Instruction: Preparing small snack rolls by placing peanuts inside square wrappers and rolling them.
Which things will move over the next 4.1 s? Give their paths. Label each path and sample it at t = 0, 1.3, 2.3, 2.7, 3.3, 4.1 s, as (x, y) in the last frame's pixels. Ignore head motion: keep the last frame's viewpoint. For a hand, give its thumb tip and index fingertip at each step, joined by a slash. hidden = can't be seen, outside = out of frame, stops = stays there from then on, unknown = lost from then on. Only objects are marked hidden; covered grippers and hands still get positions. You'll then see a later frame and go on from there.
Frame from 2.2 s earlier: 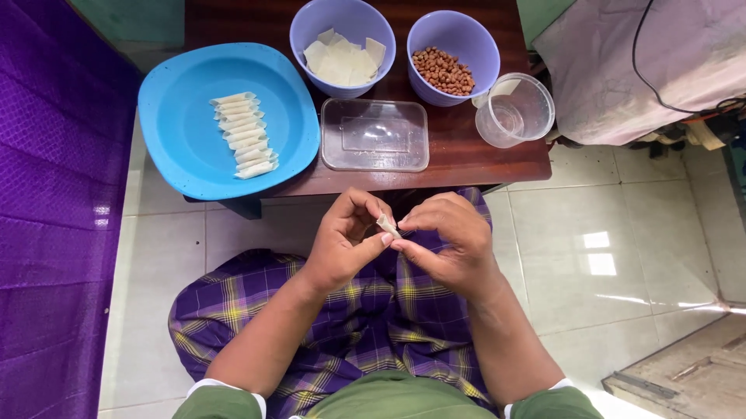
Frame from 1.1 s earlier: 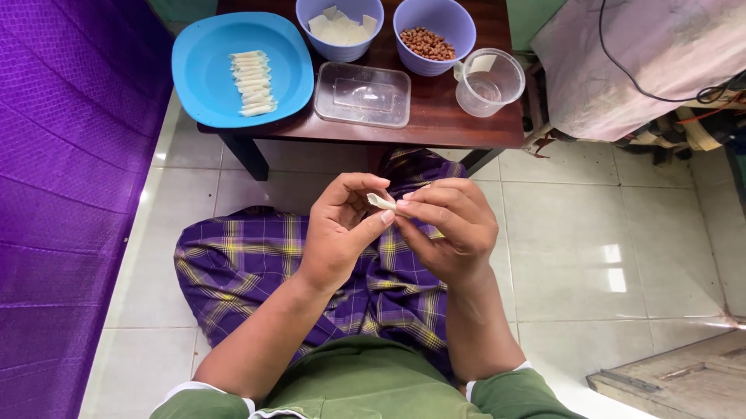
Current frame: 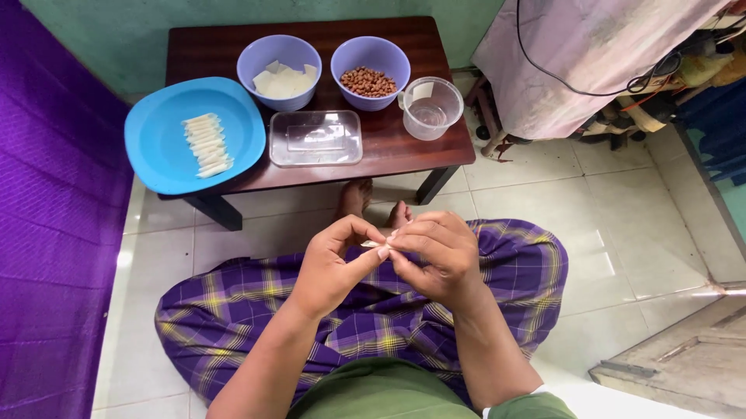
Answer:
small white snack roll: (377, 244) (334, 167) (159, 120) (166, 121) (171, 123) (177, 124)
left hand: (389, 255)/(385, 242) (299, 155)/(302, 130) (111, 129)/(107, 106) (116, 137)/(109, 101) (129, 142)/(129, 110) (131, 148)/(140, 119)
right hand: (387, 243)/(390, 247) (328, 153)/(332, 155) (157, 115)/(155, 113) (150, 100)/(151, 102) (157, 105)/(150, 107) (161, 107)/(146, 109)

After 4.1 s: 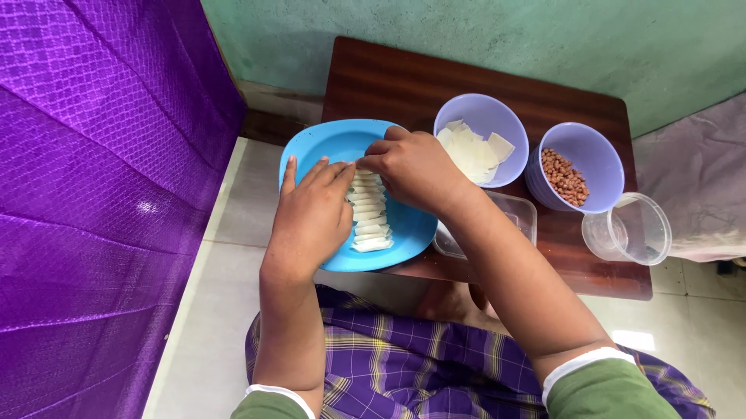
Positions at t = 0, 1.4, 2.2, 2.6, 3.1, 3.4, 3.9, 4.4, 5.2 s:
small white snack roll: (364, 171) (358, 199) stops
left hand: (337, 202)/(352, 170) (488, 313)/(488, 256) (493, 306)/(495, 260) (495, 302)/(498, 258) (487, 302)/(485, 261) (484, 304)/(485, 263) (496, 302)/(505, 265) (511, 245)/(511, 234) (469, 226)/(477, 190)
right hand: (381, 165)/(365, 162) (475, 313)/(490, 256) (486, 310)/(500, 263) (489, 300)/(502, 257) (485, 297)/(508, 251) (488, 306)/(508, 263) (491, 307)/(523, 263) (538, 270)/(551, 252) (475, 207)/(463, 176)

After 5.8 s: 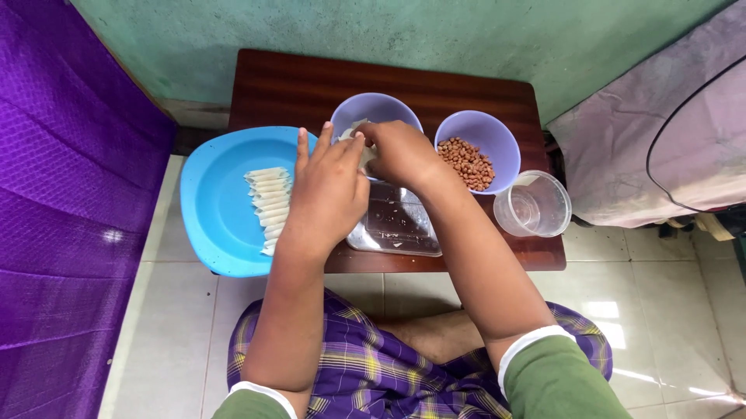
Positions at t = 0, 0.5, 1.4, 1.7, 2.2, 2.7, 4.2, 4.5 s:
pale square pastry wrapper: (365, 151) (357, 142) (444, 230) (456, 237) (455, 241) (438, 236) (430, 211) (431, 210)
left hand: (357, 174)/(361, 138) (375, 181)/(369, 146) (449, 250)/(461, 229) (452, 248)/(465, 228) (450, 254)/(452, 232) (433, 240)/(432, 218) (430, 221)/(424, 202) (431, 223)/(422, 199)
right hand: (374, 164)/(363, 145) (375, 151)/(358, 141) (447, 237)/(456, 212) (464, 246)/(474, 219) (470, 250)/(480, 225) (448, 245)/(455, 226) (427, 229)/(435, 216) (428, 230)/(436, 216)

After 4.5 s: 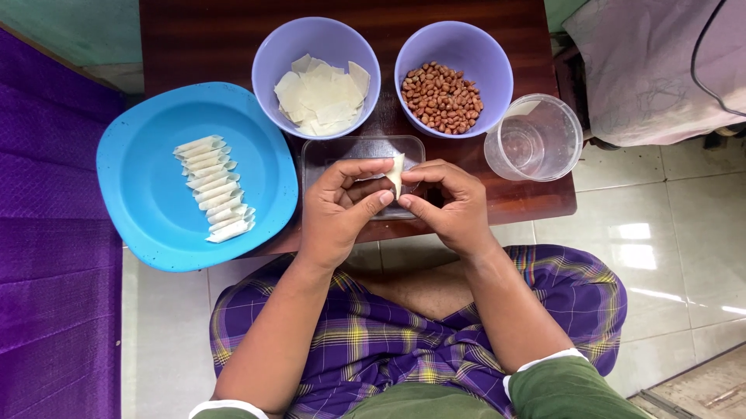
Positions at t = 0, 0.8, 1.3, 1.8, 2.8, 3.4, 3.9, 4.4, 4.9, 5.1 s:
pale square pastry wrapper: (396, 175) (392, 180) (394, 188) (392, 191) (395, 189) (397, 186) stops
left hand: (395, 195)/(381, 164) (400, 193)/(384, 167) (399, 194)/(384, 160) (391, 191)/(391, 162) (387, 191)/(388, 155) (387, 190)/(375, 155) (380, 190)/(370, 153) (384, 196)/(376, 154) (381, 190)/(377, 153) (386, 193)/(377, 153)
right hand: (397, 198)/(405, 180) (393, 202)/(399, 182) (399, 196)/(401, 191) (404, 184)/(407, 169) (401, 193)/(408, 159) (417, 191)/(425, 153) (416, 192)/(420, 159) (425, 180)/(429, 155) (426, 178)/(431, 155) (421, 182)/(427, 158)

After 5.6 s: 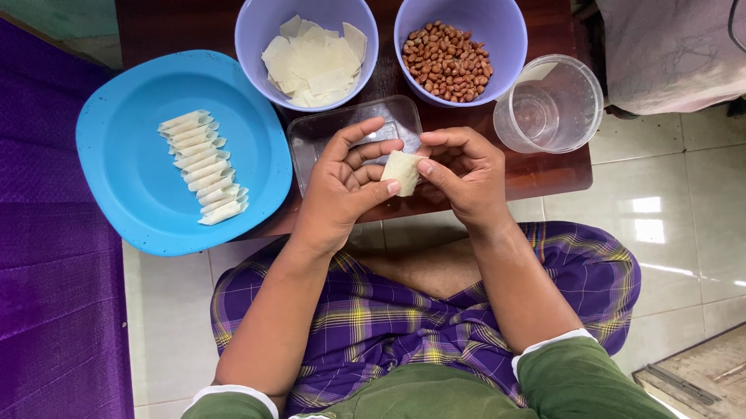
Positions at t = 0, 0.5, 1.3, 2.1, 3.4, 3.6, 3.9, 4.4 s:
pale square pastry wrapper: (401, 172) (381, 161) (367, 155) (372, 166) (395, 178) stops
clear rectangular plastic lid: (357, 149) (356, 148) (387, 160) (389, 165) (381, 163) stops
left hand: (400, 186)/(378, 121) (384, 169)/(367, 124) (366, 159)/(348, 124) (372, 168)/(359, 136) (393, 187)/(388, 146) (389, 190)/(388, 148) (390, 191)/(389, 148) (398, 188)/(396, 156)
right hand: (420, 162)/(425, 137) (402, 170)/(403, 128) (404, 207)/(392, 154) (409, 216)/(403, 148) (403, 184)/(426, 119) stops

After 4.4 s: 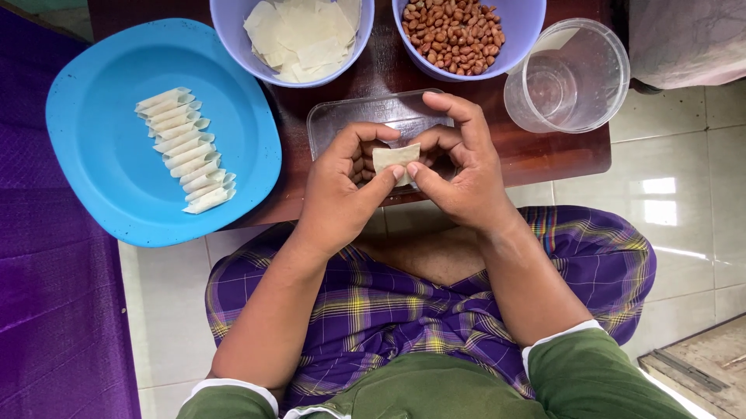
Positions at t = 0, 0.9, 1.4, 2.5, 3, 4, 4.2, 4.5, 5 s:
right hand: (410, 167)/(431, 93) (411, 164)/(428, 90) (415, 165)/(432, 93) (411, 167)/(433, 91) (410, 168)/(442, 81) (413, 168)/(441, 87) (412, 169)/(442, 86) (414, 169)/(442, 86) (429, 157)/(458, 86)

